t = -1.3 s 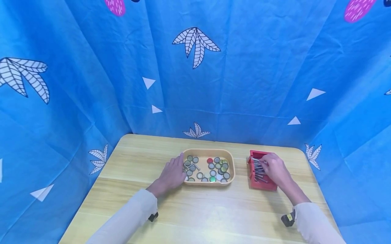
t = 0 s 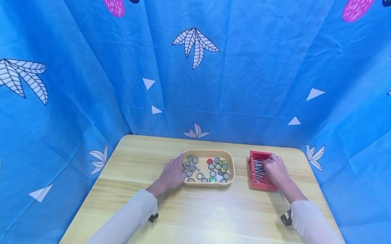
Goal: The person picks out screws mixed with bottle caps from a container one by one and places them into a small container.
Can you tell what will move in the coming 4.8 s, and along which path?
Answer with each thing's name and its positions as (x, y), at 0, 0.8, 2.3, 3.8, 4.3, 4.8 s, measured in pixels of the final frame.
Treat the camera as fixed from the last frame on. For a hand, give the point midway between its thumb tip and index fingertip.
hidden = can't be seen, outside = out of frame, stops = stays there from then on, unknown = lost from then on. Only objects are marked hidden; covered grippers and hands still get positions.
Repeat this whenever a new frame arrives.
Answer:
long silver screw: (197, 167) (197, 167) (197, 167) (197, 168) (198, 166) (202, 160)
right hand: (264, 165) (260, 161) (208, 159) (198, 171) (198, 169) (202, 162)

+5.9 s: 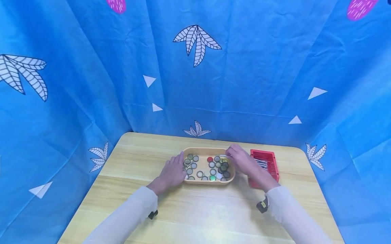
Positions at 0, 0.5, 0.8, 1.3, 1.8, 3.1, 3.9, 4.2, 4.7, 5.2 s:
long silver screw: (224, 156) (239, 157) (248, 158) (259, 160) (260, 162) (260, 161) hidden hidden hidden hidden
right hand: (224, 156) (238, 158) (246, 160) (259, 161) (261, 164) (263, 164) (252, 152) (238, 150) (214, 155) (198, 159)

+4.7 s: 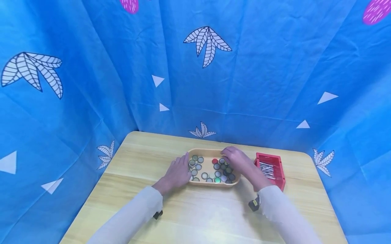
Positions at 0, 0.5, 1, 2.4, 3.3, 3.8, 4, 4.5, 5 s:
long silver screw: (194, 167) (194, 167) (194, 167) (194, 166) (195, 164) (196, 160) (197, 160) (204, 158) (216, 159)
right hand: (219, 156) (203, 160) (196, 163) (192, 165) (193, 164) (196, 164) (198, 164) (206, 159) (216, 159)

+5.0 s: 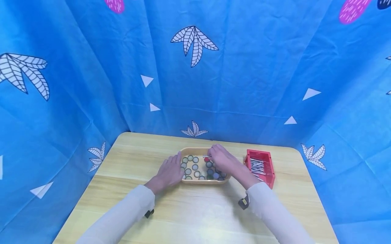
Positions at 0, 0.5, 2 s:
long silver screw: (207, 157) (224, 158) (256, 160)
right hand: (208, 158) (225, 159) (255, 165)

